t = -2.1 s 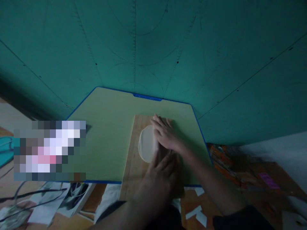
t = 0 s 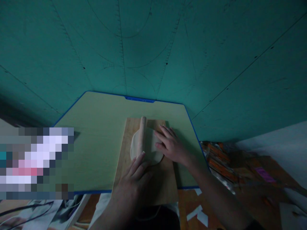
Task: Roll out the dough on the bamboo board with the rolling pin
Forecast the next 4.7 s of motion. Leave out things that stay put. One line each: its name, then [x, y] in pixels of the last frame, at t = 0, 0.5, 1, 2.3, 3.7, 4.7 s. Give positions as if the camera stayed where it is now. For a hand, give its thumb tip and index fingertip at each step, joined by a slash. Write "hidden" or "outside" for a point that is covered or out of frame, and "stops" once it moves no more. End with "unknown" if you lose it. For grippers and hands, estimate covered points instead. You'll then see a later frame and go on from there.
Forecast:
wooden rolling pin: [141, 144] [152, 147] [154, 144] [155, 145] [137, 149] [148, 147]
left hand: [141, 179]/[155, 173] [163, 180]/[172, 176] [165, 177]/[171, 166] [175, 186]/[176, 169] [140, 184]/[148, 163] [164, 187]/[167, 168]
right hand: [156, 143]/[154, 132] [149, 137]/[148, 124] [147, 129]/[144, 119] [153, 131]/[146, 123] [129, 133]/[124, 127] [145, 132]/[140, 124]

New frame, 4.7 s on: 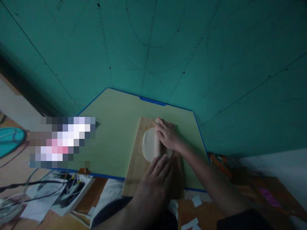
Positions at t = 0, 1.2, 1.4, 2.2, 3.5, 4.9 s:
wooden rolling pin: [157, 146] [139, 143] [142, 142] [145, 144] [155, 148] [166, 148]
left hand: [171, 184]/[174, 167] [129, 171]/[140, 154] [131, 171]/[143, 151] [135, 172]/[147, 155] [161, 184]/[168, 174] [184, 189]/[183, 183]
right hand: [156, 131]/[152, 123] [130, 126]/[129, 117] [135, 128]/[132, 122] [142, 134]/[139, 126] [150, 131]/[146, 127] [161, 130]/[153, 125]

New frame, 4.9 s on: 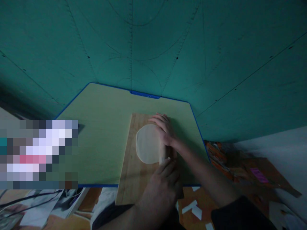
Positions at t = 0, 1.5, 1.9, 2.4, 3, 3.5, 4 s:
wooden rolling pin: [162, 146] [162, 147] [157, 147] [148, 152] [154, 149] [166, 144] [170, 144]
left hand: [183, 188]/[182, 181] [174, 193]/[179, 176] [168, 192]/[176, 176] [151, 195]/[162, 178] [160, 185]/[170, 171] [155, 159]/[154, 142] [151, 155]/[149, 137]
right hand: [156, 127]/[147, 121] [150, 127]/[146, 114] [146, 128]/[140, 120] [129, 129]/[129, 122] [140, 129]/[137, 120] [161, 127]/[158, 117] [169, 153]/[167, 140]

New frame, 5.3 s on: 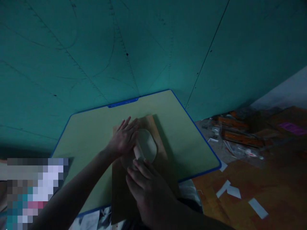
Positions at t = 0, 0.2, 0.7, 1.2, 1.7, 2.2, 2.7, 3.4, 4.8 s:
wooden rolling pin: [138, 151] [151, 148] [139, 150] [155, 148] [158, 148] [139, 152] [152, 152] [161, 144] [167, 142]
left hand: [137, 132]/[140, 124] [156, 123]/[157, 117] [139, 130]/[141, 122] [160, 120]/[160, 115] [164, 121]/[162, 115] [135, 136]/[139, 128] [154, 137]/[147, 124] [148, 160]/[139, 143] [144, 168]/[137, 149]
right hand: [130, 194]/[123, 176] [160, 173]/[147, 159] [133, 189]/[127, 171] [160, 173]/[154, 151] [169, 168]/[158, 151] [136, 199]/[126, 180] [166, 175]/[148, 164] [176, 168]/[167, 156] [184, 161]/[173, 150]

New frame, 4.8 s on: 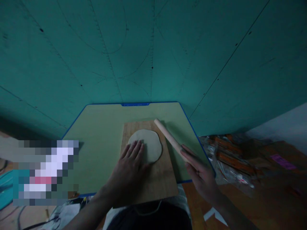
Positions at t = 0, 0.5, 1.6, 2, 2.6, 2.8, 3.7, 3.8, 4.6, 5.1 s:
wooden rolling pin: [175, 144] [164, 144] [171, 143] [154, 137] [146, 148] [143, 157] [139, 161] [139, 163] [135, 162] [158, 150]
left hand: [148, 164]/[144, 146] [135, 163]/[134, 145] [161, 176]/[156, 149] [135, 145]/[136, 130] [138, 141]/[136, 130] [138, 162]/[135, 145] [129, 154]/[132, 141] [129, 154]/[132, 141] [130, 147]/[135, 136] [154, 124]/[151, 118]
right hand: [186, 163]/[179, 151] [177, 166]/[169, 154] [182, 160]/[175, 147] [172, 145]/[162, 137] [151, 132]/[149, 124] [152, 151]/[151, 136] [150, 174]/[147, 153] [151, 178]/[144, 157] [140, 197]/[131, 170] [166, 149]/[165, 139]

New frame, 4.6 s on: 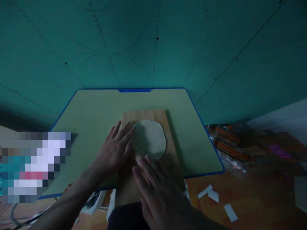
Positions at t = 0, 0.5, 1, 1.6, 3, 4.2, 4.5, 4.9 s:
wooden rolling pin: [137, 157] [162, 143] [152, 144] [152, 142] [150, 120] [149, 130] [146, 153] [146, 129]
left hand: [131, 140]/[135, 128] [158, 114]/[154, 106] [141, 131]/[139, 120] [145, 134]/[141, 121] [141, 102]/[140, 104] [146, 123]/[144, 115] [142, 172]/[140, 148] [146, 114]/[140, 106]
right hand: [144, 194]/[133, 167] [171, 142]/[171, 131] [156, 148]/[159, 131] [159, 143]/[159, 128] [157, 104]/[158, 102] [151, 129]/[152, 115] [153, 174]/[149, 149] [150, 121]/[153, 108]

